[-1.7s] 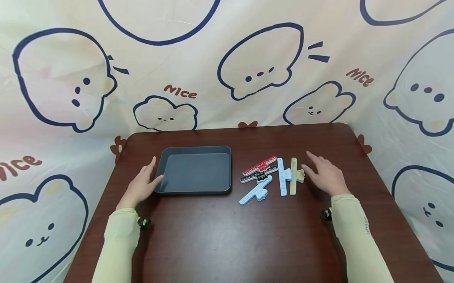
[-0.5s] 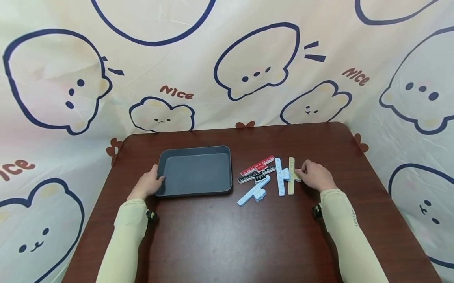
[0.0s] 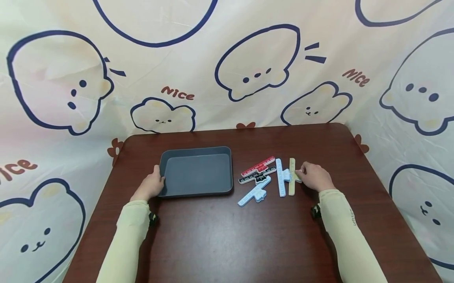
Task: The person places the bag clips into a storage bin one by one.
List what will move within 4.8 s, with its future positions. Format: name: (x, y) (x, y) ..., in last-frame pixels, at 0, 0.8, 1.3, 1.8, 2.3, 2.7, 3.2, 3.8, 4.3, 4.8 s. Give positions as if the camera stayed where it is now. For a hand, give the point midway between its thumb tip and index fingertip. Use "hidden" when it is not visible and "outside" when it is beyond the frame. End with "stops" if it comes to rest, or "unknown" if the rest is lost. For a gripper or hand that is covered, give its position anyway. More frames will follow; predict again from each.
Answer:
dark gray rectangular tray: (196, 171) (196, 172) (196, 172) (196, 172) (196, 172) (198, 173) (201, 173) (204, 173) stops
pale yellow bag clip: (293, 176) (298, 177) (296, 169) (290, 164) (287, 159) (282, 155) (276, 152) (269, 151) (259, 150) (251, 152)
right hand: (295, 174) (297, 170) (297, 163) (291, 159) (289, 158) (284, 154) (279, 152) (272, 150) (262, 150) (254, 149)

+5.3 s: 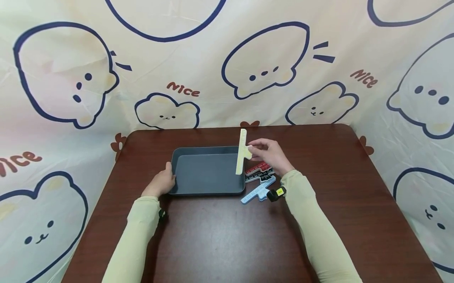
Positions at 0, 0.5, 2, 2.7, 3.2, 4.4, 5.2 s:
pale yellow bag clip: (242, 152) (232, 154) (191, 161) (190, 166) (189, 170) (187, 172) (186, 172)
right hand: (244, 147) (234, 149) (191, 158) (190, 162) (189, 166) (186, 167) (185, 168)

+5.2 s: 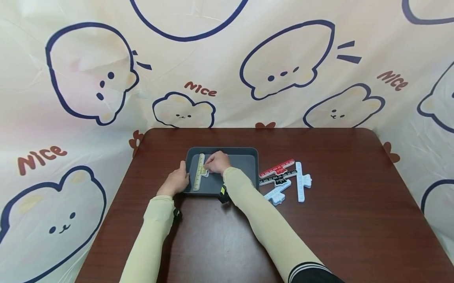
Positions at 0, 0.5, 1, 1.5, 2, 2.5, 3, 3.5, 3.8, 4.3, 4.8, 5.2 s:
right hand: (199, 167) (198, 167) (198, 167) (198, 167) (198, 167) (201, 161) (232, 153) (274, 159) (290, 167) (300, 179) stops

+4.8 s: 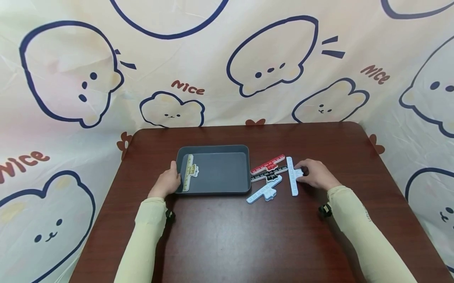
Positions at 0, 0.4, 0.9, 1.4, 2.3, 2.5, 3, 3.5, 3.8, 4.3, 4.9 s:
light blue bag clip: (293, 175) (293, 174) (291, 168) (283, 166) (257, 163) (252, 162) (236, 161) (221, 161) (213, 161) (202, 164) (203, 168)
right hand: (291, 175) (292, 174) (291, 169) (284, 168) (257, 164) (252, 163) (235, 162) (220, 161) (211, 162) (201, 164) (200, 167)

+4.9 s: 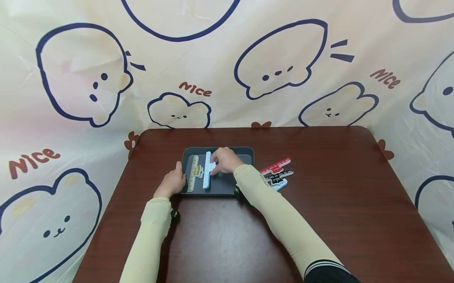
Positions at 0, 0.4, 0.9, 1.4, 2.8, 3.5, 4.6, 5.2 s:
right hand: (206, 168) (206, 170) (206, 170) (206, 171) (244, 156) (271, 165) (270, 167) (272, 163)

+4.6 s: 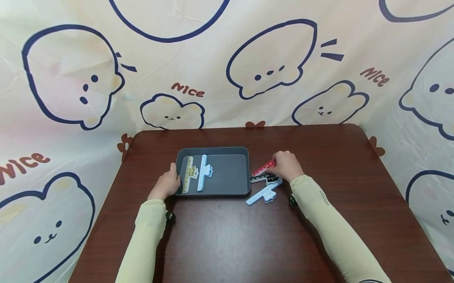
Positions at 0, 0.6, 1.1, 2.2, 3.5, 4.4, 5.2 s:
red bag clip: (265, 167) (266, 163) (266, 158) (259, 154) (238, 160) (224, 164) (218, 168)
right hand: (264, 166) (266, 163) (266, 158) (258, 156) (237, 160) (223, 164) (215, 168)

